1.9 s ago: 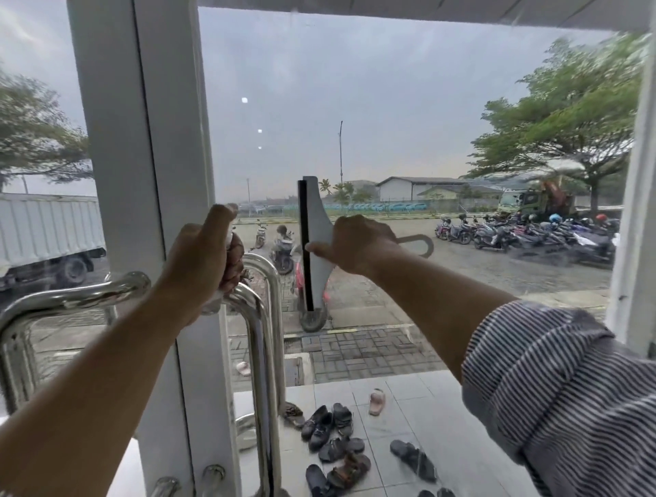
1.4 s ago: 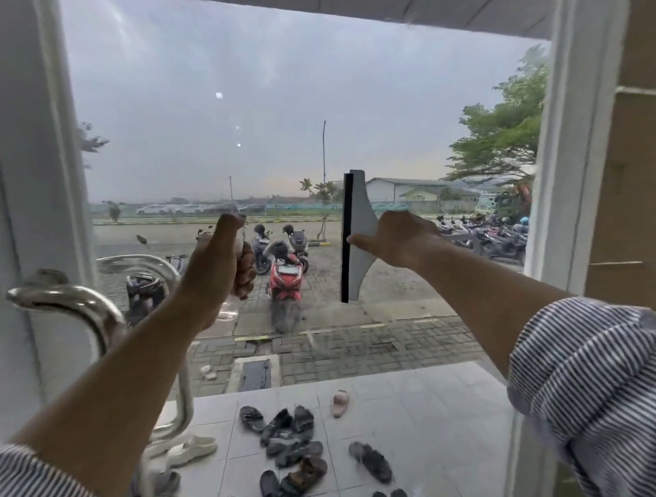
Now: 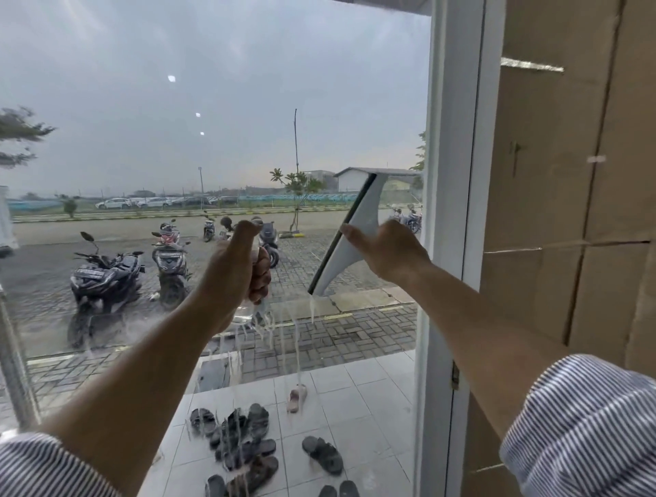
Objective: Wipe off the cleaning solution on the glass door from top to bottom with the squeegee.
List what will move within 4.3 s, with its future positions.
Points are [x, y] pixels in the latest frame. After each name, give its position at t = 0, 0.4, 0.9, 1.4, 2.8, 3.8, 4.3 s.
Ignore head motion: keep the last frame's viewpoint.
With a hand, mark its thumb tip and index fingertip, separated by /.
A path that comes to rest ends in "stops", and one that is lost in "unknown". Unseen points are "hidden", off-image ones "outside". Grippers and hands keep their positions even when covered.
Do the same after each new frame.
gray squeegee with black blade: [355, 234] [368, 225] [365, 222] [370, 230] [33, 326] outside [1, 396]
small clear spray bottle: [249, 273] [264, 269] [262, 274] [262, 280] outside outside outside
left hand: [261, 224]/[260, 268] [280, 217]/[275, 265] [274, 223]/[271, 270] [277, 231]/[271, 273] outside outside outside
right hand: [340, 221]/[367, 243] [366, 209]/[381, 241] [368, 199]/[369, 237] [379, 218]/[369, 261] [61, 324]/outside outside outside/[24, 424]

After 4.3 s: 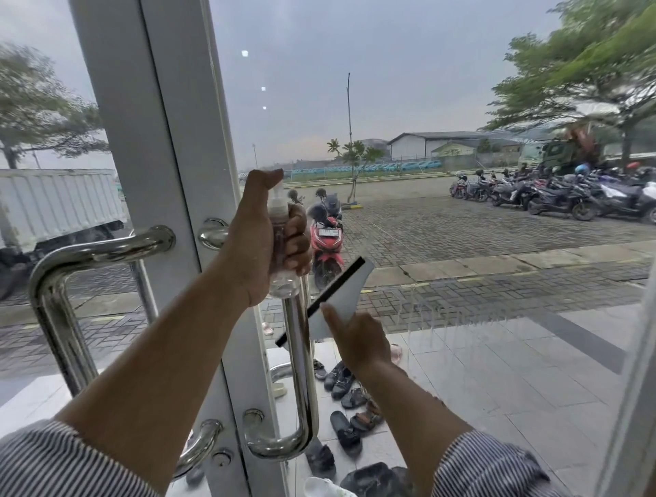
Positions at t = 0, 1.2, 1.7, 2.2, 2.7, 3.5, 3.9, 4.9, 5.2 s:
gray squeegee with black blade: [333, 306] [426, 297] [350, 281] [420, 273] [552, 263] [602, 265] [622, 301] [613, 292] [586, 309]
small clear spray bottle: [281, 239] [326, 261] [322, 255] [343, 267] [474, 270] [568, 273] [560, 277] [535, 293] [505, 299]
left hand: [284, 176]/[287, 233] [330, 201]/[332, 255] [322, 198]/[329, 250] [345, 211]/[349, 261] [467, 218]/[483, 264] [563, 228]/[580, 269] [554, 234]/[571, 272] [536, 252]/[541, 291] [510, 261]/[512, 299]
right hand: [322, 302]/[339, 330] [412, 296]/[446, 302] [343, 283]/[376, 290] [404, 269]/[442, 284] [538, 258]/[570, 275] [598, 255]/[607, 284] [626, 286]/[618, 318] [625, 281]/[613, 321] [601, 304]/[588, 337]

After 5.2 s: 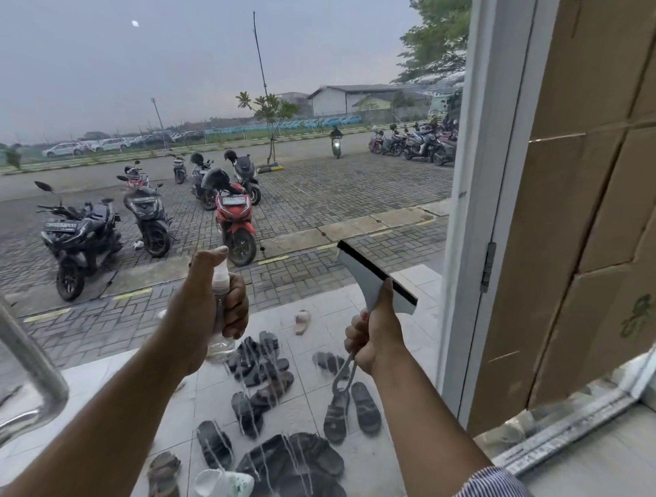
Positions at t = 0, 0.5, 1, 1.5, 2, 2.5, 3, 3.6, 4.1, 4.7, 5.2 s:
gray squeegee with black blade: [375, 285] [335, 299] [210, 341] [91, 407] [80, 386] [92, 425] [38, 369] [107, 430] [59, 425] [157, 370] [228, 362]
small clear spray bottle: [220, 307] [128, 329] outside outside outside outside outside outside outside outside outside
left hand: [232, 251]/[231, 305] [142, 261]/[141, 325] outside outside outside outside outside outside outside outside outside
right hand: [390, 277]/[374, 317] [351, 299]/[324, 332] [232, 336]/[198, 385] [113, 386]/[75, 445] [81, 381]/[77, 428] [65, 419]/[93, 447] [6, 375]/[28, 410] [80, 442]/[149, 432] [34, 444]/[110, 426] [126, 377]/[191, 379] [207, 367]/[253, 378]

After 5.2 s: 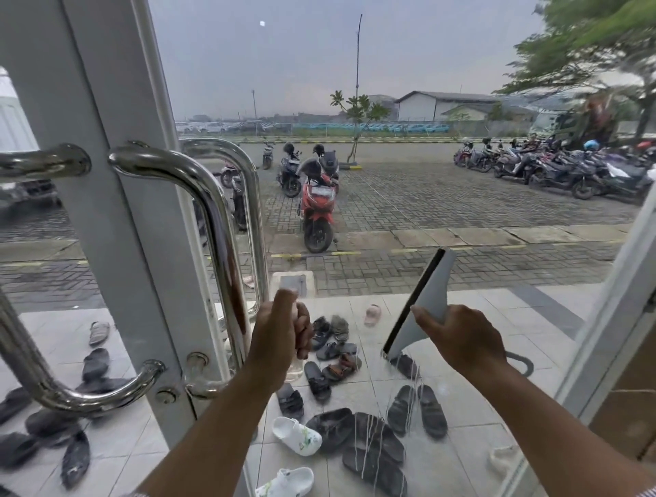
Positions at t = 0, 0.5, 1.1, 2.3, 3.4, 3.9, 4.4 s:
gray squeegee with black blade: [425, 306] [291, 327] [304, 283] [389, 287] [391, 284] [343, 213] [302, 303]
small clear spray bottle: [292, 338] [236, 346] [212, 341] [247, 321] [244, 324] [232, 327] [231, 329]
left hand: [300, 294]/[298, 328] [246, 292]/[258, 336] [221, 292]/[224, 340] [256, 274]/[256, 316] [247, 273]/[250, 315] [239, 275]/[241, 317] [235, 278]/[235, 323]
right hand: [414, 305]/[439, 325] [291, 328]/[313, 336] [294, 279]/[323, 294] [381, 281]/[405, 307] [390, 270]/[394, 305] [348, 204]/[336, 240] [289, 300]/[312, 324]

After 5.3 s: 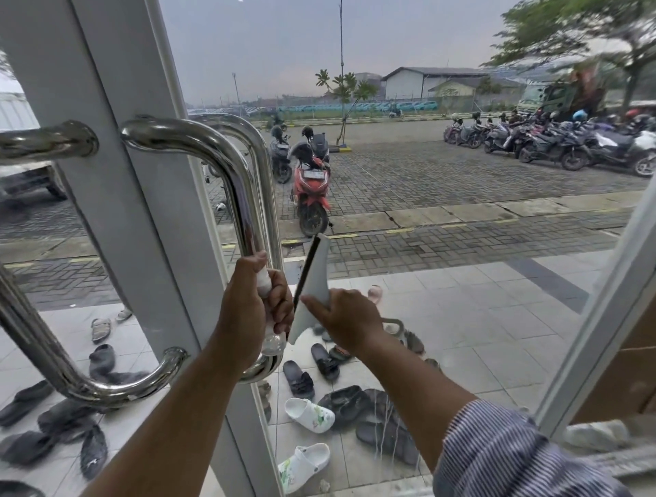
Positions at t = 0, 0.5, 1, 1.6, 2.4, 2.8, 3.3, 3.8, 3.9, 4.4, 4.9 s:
gray squeegee with black blade: [314, 291] [352, 304] [350, 309] [312, 328] [351, 278] [432, 262] [501, 311] [514, 229] [513, 240] [493, 317] [486, 332]
small clear spray bottle: [269, 310] [267, 311] [271, 314] [286, 336] [303, 342] [346, 328] [416, 343] [474, 325] [476, 328] [467, 351] [415, 396]
left hand: [266, 256]/[273, 300] [270, 263]/[273, 305] [274, 263]/[277, 306] [293, 289]/[294, 333] [309, 295]/[311, 340] [351, 283]/[349, 326] [415, 302]/[412, 341] [472, 288]/[471, 326] [474, 290]/[472, 327] [470, 318]/[468, 348] [420, 364]/[423, 398]
right hand: [304, 295]/[330, 308] [344, 303]/[369, 310] [345, 314]/[370, 315] [304, 329]/[330, 337] [343, 282]/[374, 288] [424, 255]/[447, 277] [500, 298]/[505, 334] [519, 220]/[505, 250] [518, 232]/[505, 260] [501, 311]/[482, 328] [494, 327]/[478, 345]

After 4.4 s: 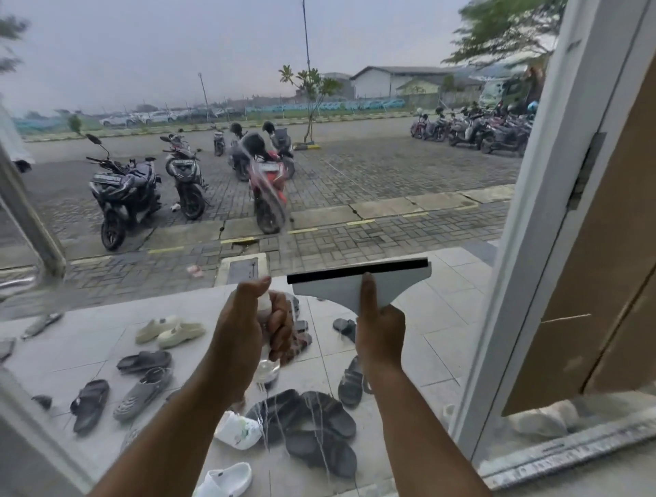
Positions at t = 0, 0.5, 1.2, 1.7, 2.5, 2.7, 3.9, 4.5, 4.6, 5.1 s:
gray squeegee with black blade: [362, 285] [357, 308] [240, 153] [263, 245] [245, 286] [225, 255] [239, 297] [109, 346] [102, 381] [180, 379]
small clear spray bottle: [265, 333] [227, 409] [78, 424] [135, 397] [48, 460] outside outside outside outside outside
left hand: [271, 278]/[273, 328] [226, 360]/[234, 412] [61, 363]/[83, 427] [125, 345]/[138, 395] [28, 405]/[51, 458] outside [38, 472]/outside outside outside outside
right hand: [366, 275]/[353, 302] [364, 299]/[354, 327] [246, 127]/[236, 187] [262, 242]/[253, 270] [249, 289]/[237, 310] [231, 238]/[214, 278] [247, 283]/[222, 319] [98, 350]/[129, 359] [88, 383]/[126, 389] [169, 382]/[201, 391]

